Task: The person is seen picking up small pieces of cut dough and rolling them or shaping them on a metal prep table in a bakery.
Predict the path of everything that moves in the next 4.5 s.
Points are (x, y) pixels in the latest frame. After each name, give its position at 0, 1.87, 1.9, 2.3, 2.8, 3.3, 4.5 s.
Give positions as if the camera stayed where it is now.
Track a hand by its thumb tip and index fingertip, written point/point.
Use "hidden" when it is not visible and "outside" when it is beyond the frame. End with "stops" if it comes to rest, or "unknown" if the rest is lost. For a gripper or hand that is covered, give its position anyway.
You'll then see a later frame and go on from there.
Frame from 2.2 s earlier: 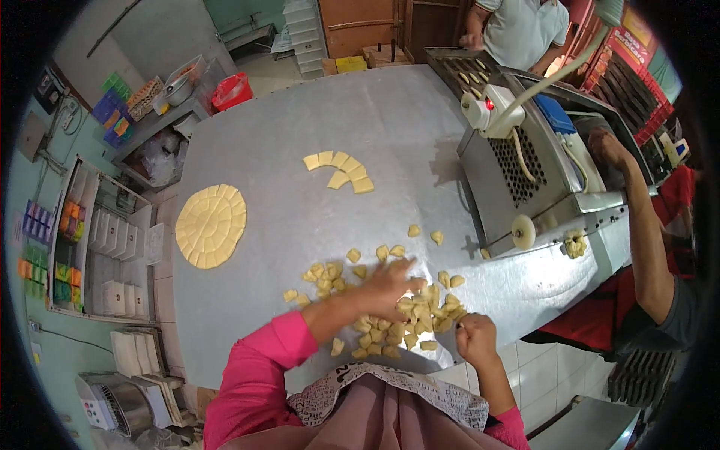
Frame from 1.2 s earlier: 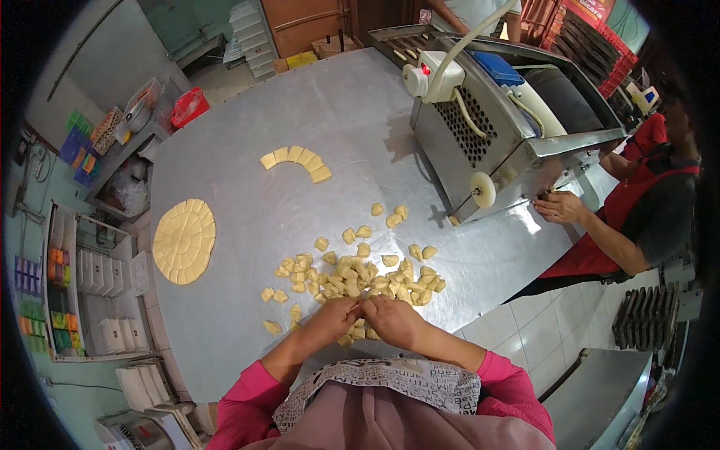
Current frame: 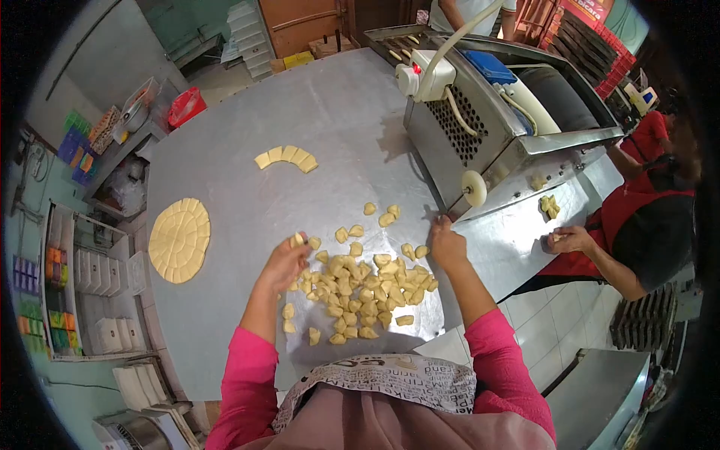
cut dough square: (263, 161) (254, 184) (254, 193) hidden hidden hidden hidden
left hand: (306, 246)/(309, 237) (256, 187)/(253, 183) (259, 198)/(257, 194) (330, 323)/(332, 320) (338, 296)/(348, 271) (274, 160)/(276, 159) (327, 212)/(335, 188)
right hand: (437, 242)/(436, 231) (416, 293)/(405, 277) (409, 292)/(397, 277) (335, 326)/(324, 308) (418, 301)/(412, 283) (419, 299)/(409, 280) (424, 292)/(422, 267)

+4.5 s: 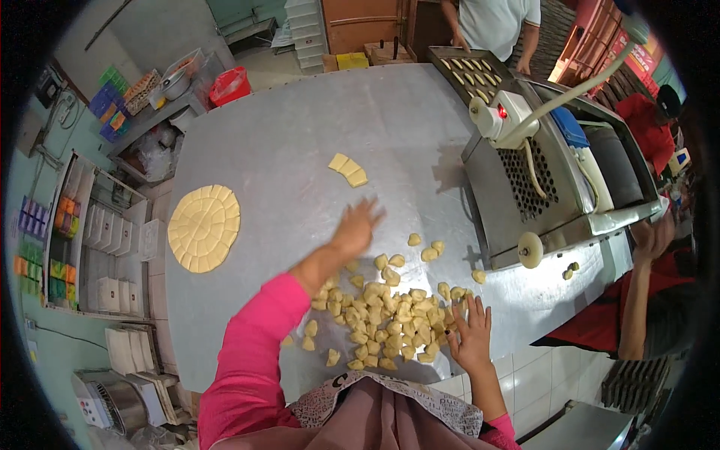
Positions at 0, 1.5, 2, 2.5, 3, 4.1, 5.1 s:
cut dough square: (349, 169) (349, 169) (345, 175) (329, 280) hidden hidden hidden
cut dough square: (357, 178) (357, 178) (355, 184) (407, 320) hidden hidden hidden
left hand: (369, 234)/(382, 210) (381, 257)/(385, 231) (355, 188)/(350, 174) (341, 284)/(346, 279) (368, 366)/(365, 370) (336, 358)/(332, 336) (393, 379)/(397, 374)
right hand: (451, 333)/(455, 309) (443, 333)/(446, 310) (436, 330)/(434, 309) (404, 332)/(400, 309) (381, 375)/(369, 353) (450, 372)/(450, 354) (404, 387)/(391, 369)

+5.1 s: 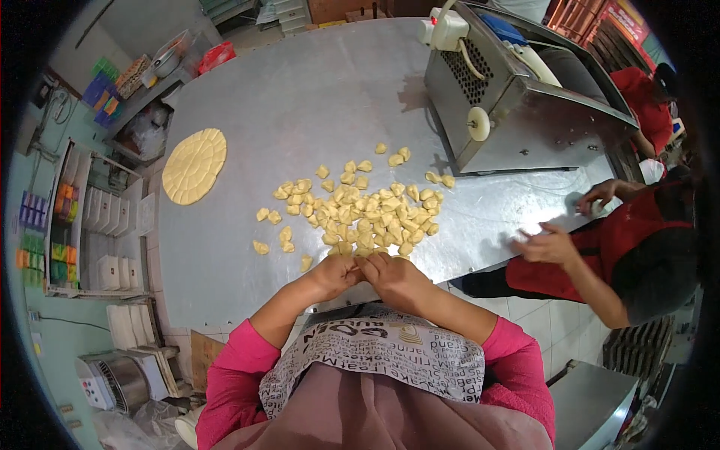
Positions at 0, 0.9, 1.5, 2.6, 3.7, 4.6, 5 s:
dough disc segment: hidden (164, 195) (175, 185) hidden hidden hidden hidden
bunch of dough lumps: hidden hidden hidden (329, 215) (377, 214) (504, 214) (504, 214)
left hand: (366, 277)/(371, 274) (236, 231)/(224, 210) (189, 183)/(182, 188) (257, 261)/(258, 259) (362, 210)/(368, 197) (204, 201)/(197, 197) (188, 203)/(185, 203)
right hand: (378, 284)/(361, 259) (330, 275)/(309, 252) (251, 296)/(237, 280) (310, 280)/(314, 279) (403, 204)/(396, 194) (285, 268)/(274, 262) (247, 262)/(233, 254)

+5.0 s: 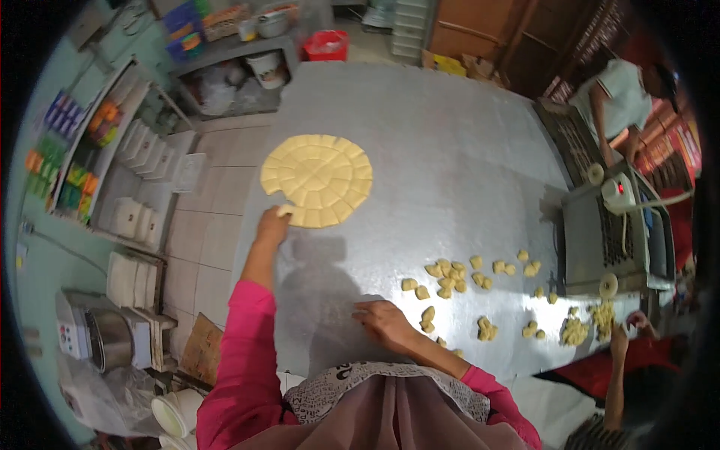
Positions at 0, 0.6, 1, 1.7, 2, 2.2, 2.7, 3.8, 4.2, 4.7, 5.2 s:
dough disc segment: (285, 210) (313, 282) (359, 319) (344, 335) (364, 337) (399, 334) (402, 340) (462, 346) hidden hidden hidden
dough disc segment: (298, 217) (298, 217) (298, 217) (298, 217) (298, 217) (298, 217) (298, 217) (298, 217) (298, 217) (272, 239) hidden
left hand: (284, 213)/(277, 209) (317, 286)/(318, 279) (360, 324)/(365, 319) (352, 338)/(353, 328) (368, 342)/(371, 334) (400, 340)/(403, 332) (402, 347)/(407, 337) (450, 352)/(463, 329) (319, 229)/(303, 213) (282, 245)/(284, 241) (404, 357)/(402, 357)
right hand: (373, 327)/(359, 315) (447, 300)/(448, 286) (526, 318)/(535, 305) (479, 313)/(481, 308) (504, 326)/(518, 307) (444, 344)/(451, 323) (522, 317)/(527, 310) (471, 346)/(469, 342) (528, 318)/(533, 305) (450, 334)/(444, 322) (406, 365)/(404, 348)

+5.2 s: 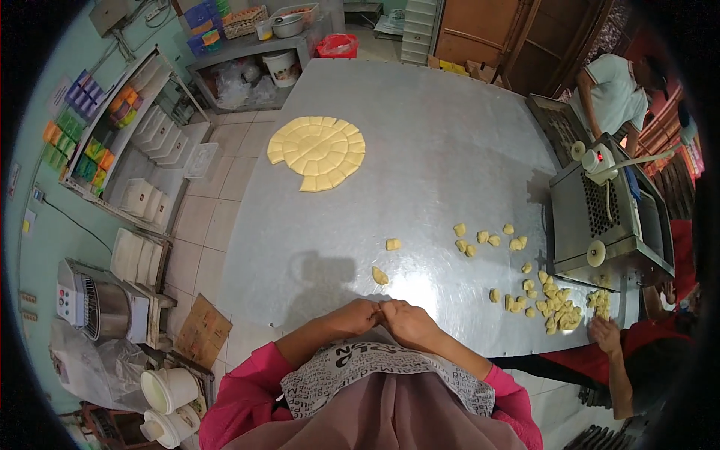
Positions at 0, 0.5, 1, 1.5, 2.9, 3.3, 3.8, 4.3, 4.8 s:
dough disc segment: (308, 183) (308, 183) (312, 186) (367, 273) hidden hidden hidden hidden hidden
dough disc segment: (335, 178) (335, 178) (335, 178) (335, 178) (335, 178) (335, 178) (335, 178) (333, 175) (385, 274)
left hand: (385, 316)/(384, 317) (450, 298)/(467, 262) (316, 190)/(301, 186) (361, 280)/(364, 275) (326, 195)/(320, 189) (396, 302)/(398, 302) (423, 262)/(423, 250) (338, 176)/(329, 178) (385, 294)/(391, 290)
right hand: (387, 324)/(385, 306) (502, 306)/(502, 293) (468, 291)/(477, 268) (399, 304)/(386, 282) (449, 298)/(449, 275) (400, 309)/(397, 283) (476, 313)/(476, 307) (454, 297)/(452, 276) (399, 305)/(389, 280)

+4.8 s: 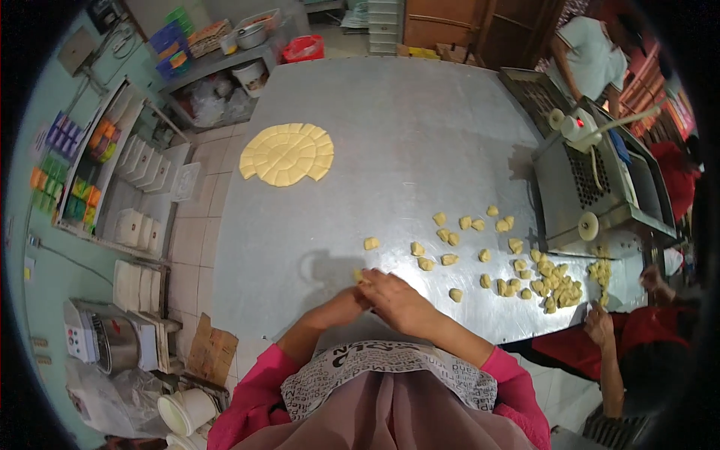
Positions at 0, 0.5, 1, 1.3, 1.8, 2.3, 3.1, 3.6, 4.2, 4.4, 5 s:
dough disc segment: (316, 172) (316, 172) (324, 168) (312, 190) hidden hidden hidden hidden hidden hidden hidden
dough disc segment: (324, 162) (324, 162) (324, 162) (324, 162) (324, 162) (324, 162) (329, 191) hidden hidden hidden hidden
left hand: (369, 295)/(375, 290) (387, 290)/(388, 288) (327, 171)/(317, 183) (316, 192)/(317, 190) (384, 299)/(385, 301) (404, 248)/(405, 232) (325, 195)/(325, 193) (361, 311)/(367, 310) (395, 299)/(395, 272) (363, 242)/(358, 218) (255, 171)/(250, 178)
right hand: (381, 306)/(367, 282) (433, 323)/(431, 315) (462, 300)/(461, 278) (435, 296)/(426, 276) (392, 309)/(388, 290) (484, 295)/(484, 280) (429, 302)/(418, 286) (367, 321)/(346, 302) (456, 299)/(454, 284) (468, 304)/(470, 282) (423, 342)/(423, 322)

